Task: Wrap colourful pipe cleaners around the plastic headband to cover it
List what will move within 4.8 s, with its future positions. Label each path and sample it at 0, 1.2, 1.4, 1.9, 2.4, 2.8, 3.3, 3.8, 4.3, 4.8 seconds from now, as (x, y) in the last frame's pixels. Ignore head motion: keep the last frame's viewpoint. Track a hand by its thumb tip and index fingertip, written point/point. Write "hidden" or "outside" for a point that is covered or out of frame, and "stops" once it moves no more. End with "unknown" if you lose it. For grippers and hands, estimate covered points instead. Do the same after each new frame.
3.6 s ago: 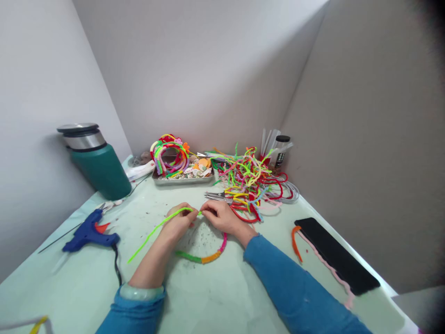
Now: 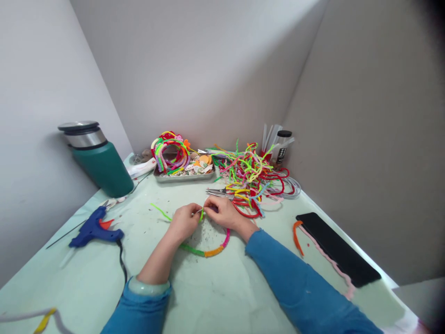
lime green pipe cleaner: (202, 216) (199, 213) (200, 214) (196, 214) (177, 215) (178, 207) (180, 203) (178, 202) (171, 208) (199, 220)
left hand: (200, 214)/(204, 213) (202, 207)/(203, 218) (205, 208)/(204, 217) (204, 202)/(202, 218) (204, 203)/(202, 219) (201, 207)/(200, 219) stops

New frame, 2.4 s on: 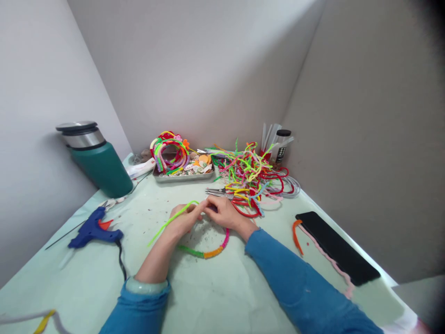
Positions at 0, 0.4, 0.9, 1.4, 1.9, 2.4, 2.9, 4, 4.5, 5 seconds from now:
lime green pipe cleaner: (176, 215) (178, 207) (179, 203) (177, 202) (170, 208) (198, 220) (201, 218) (198, 215) (196, 211) (200, 214)
left hand: (203, 203)/(201, 218) (201, 207)/(199, 219) (203, 206)/(202, 211) (201, 208)/(204, 205) (200, 208)/(203, 209) (202, 209)/(204, 213) (199, 214)/(203, 211) (202, 207)/(203, 218) (201, 202)/(202, 220) (205, 206)/(202, 218)

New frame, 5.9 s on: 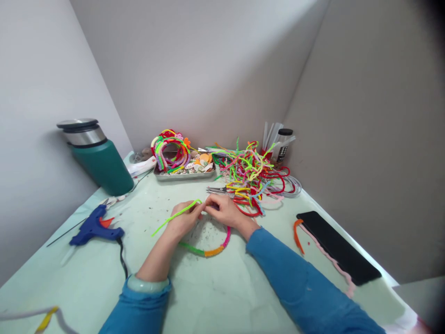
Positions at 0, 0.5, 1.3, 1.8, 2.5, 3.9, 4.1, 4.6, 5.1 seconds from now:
lime green pipe cleaner: (179, 213) (177, 210) (182, 205) (169, 213) (170, 206) (201, 215) (199, 214) (202, 214) (189, 216)
left hand: (204, 204)/(201, 217) (202, 204)/(198, 219) (204, 205)/(206, 203) (207, 208)/(208, 205) (207, 207)/(206, 214) (206, 209)/(205, 212) (205, 207)/(205, 215) (203, 208)/(201, 208) (203, 201)/(204, 205)

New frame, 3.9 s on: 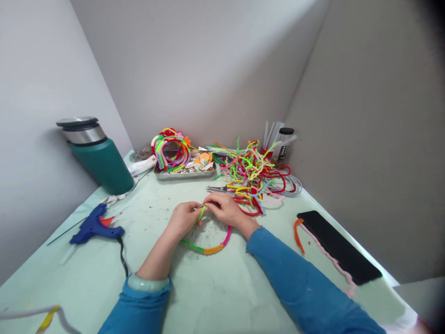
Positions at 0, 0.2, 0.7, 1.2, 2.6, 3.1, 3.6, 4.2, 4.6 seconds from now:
lime green pipe cleaner: (202, 214) (199, 213) (202, 213) (189, 215) (167, 217) (200, 219) (203, 215) (200, 213) (202, 211)

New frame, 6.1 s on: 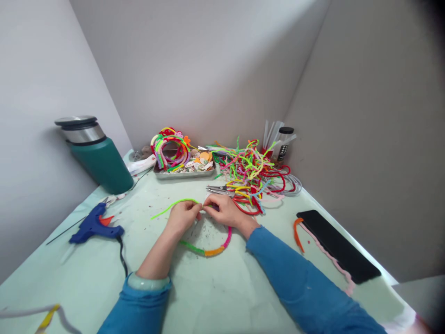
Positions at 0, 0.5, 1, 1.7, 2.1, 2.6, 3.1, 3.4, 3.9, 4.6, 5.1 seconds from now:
headband wrapped in multicoloured pipe cleaners: (222, 248) (221, 246) (221, 246) (221, 246) (222, 247) (221, 247) (221, 246) (222, 246) (220, 231) (223, 237) (221, 234)
lime green pipe cleaner: (179, 201) (182, 199) (203, 206) (201, 214) (201, 223) (201, 223) (199, 217) (198, 215) (190, 209) (190, 210) (178, 200)
left hand: (202, 204)/(201, 216) (204, 205)/(207, 202) (202, 206)/(205, 202) (203, 206)/(205, 210) (205, 208)/(205, 214) (202, 212)/(203, 212) (202, 208)/(204, 211) (203, 205)/(203, 214) (196, 198)/(195, 206) (202, 200)/(201, 203) (196, 197)/(199, 202)
right hand: (207, 209)/(205, 210) (209, 205)/(209, 207) (208, 205)/(208, 207) (208, 206)/(208, 207) (209, 205)/(207, 207) (208, 206)/(206, 208) (208, 205)/(206, 207) (208, 204)/(205, 207) (211, 196)/(207, 196) (212, 199)/(212, 202) (208, 199)/(207, 201)

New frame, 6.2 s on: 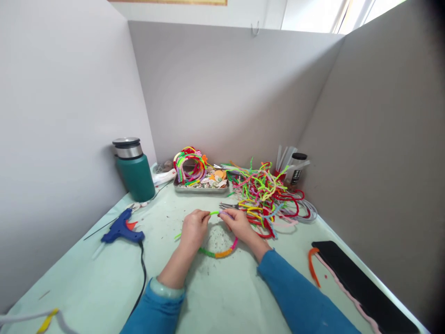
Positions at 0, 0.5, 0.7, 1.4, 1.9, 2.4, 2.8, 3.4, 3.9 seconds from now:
headband wrapped in multicoloured pipe cleaners: (231, 250) (232, 252) (233, 252) (234, 252) (234, 241) (231, 219) (236, 217) (240, 249) (236, 254)
lime green pipe cleaner: (212, 213) (213, 215) (214, 215) (212, 225) (214, 219) (201, 210) (208, 217) (218, 225) (215, 227)
left hand: (209, 216)/(212, 215) (211, 216)/(211, 221) (214, 217)/(213, 222) (215, 218)/(215, 221) (214, 213)/(215, 218) (202, 208)/(204, 208) (206, 211)/(208, 210) (219, 216)/(218, 223) (219, 219)/(219, 225)
right hand: (221, 215)/(221, 220) (223, 214)/(223, 223) (224, 214)/(225, 223) (225, 213)/(224, 221) (226, 208)/(223, 214) (230, 204)/(225, 208) (236, 202)/(228, 206) (226, 211)/(223, 213) (223, 214)/(221, 216)

